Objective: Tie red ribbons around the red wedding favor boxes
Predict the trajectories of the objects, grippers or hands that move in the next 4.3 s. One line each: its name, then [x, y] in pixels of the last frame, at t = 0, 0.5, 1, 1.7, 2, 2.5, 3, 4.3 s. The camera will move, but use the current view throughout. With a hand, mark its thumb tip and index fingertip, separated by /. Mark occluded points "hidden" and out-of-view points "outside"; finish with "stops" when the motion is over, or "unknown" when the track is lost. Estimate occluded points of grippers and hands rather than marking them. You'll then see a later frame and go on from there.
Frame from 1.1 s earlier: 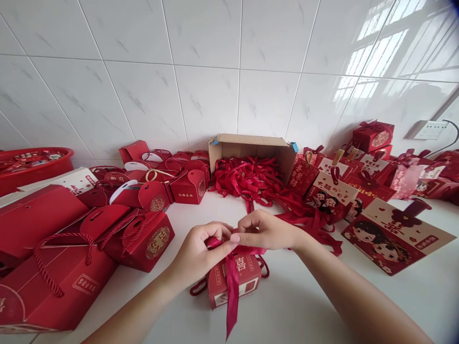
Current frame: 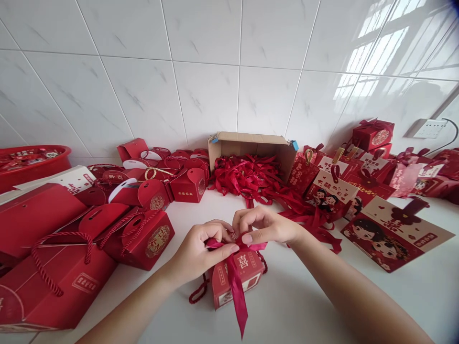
small red favor box with cord handles: [235, 274] [237, 280] [234, 288] [234, 284] [234, 284] [233, 286] [234, 282] [235, 289]
red satin ribbon: [232, 253] [235, 255] [234, 258] [232, 261] [232, 260] [232, 260] [231, 259] [234, 264]
left hand: [235, 244]/[212, 249] [237, 250]/[212, 251] [235, 251]/[207, 250] [234, 254]/[210, 255] [233, 252]/[208, 252] [234, 252]/[210, 253] [232, 251]/[206, 250] [235, 259]/[209, 255]
right hand: [242, 242]/[248, 244] [238, 245]/[250, 248] [241, 250]/[246, 248] [227, 256]/[237, 240] [236, 254]/[242, 246] [240, 252]/[248, 238] [241, 246]/[252, 231] [235, 250]/[243, 232]

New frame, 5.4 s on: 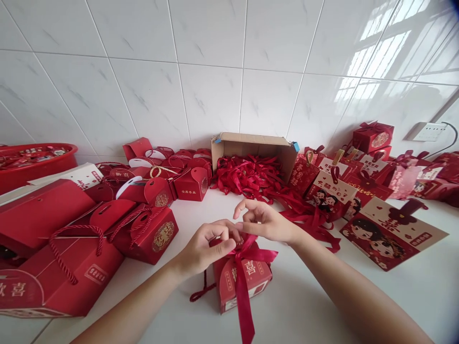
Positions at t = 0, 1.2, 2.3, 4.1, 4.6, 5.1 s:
small red favor box with cord handles: [241, 277] [251, 272] [247, 265] hidden outside outside
red satin ribbon: [240, 255] [250, 253] [247, 234] hidden outside outside
left hand: [237, 242]/[216, 252] [231, 227]/[234, 227] [229, 221]/[228, 242] [235, 220]/[231, 240] [230, 217]/[232, 238] [232, 220]/[232, 240]
right hand: [237, 228]/[237, 221] [293, 260]/[298, 265] [245, 282]/[238, 242] unknown

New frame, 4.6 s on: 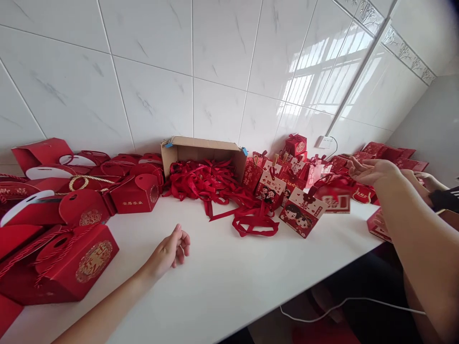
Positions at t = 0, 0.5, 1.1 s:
small red favor box with cord handles: [333, 196] [341, 216] hidden
red satin ribbon: [334, 183] [343, 204] hidden
left hand: [184, 224]/[188, 247] [186, 227]/[188, 248] [39, 301]/outside

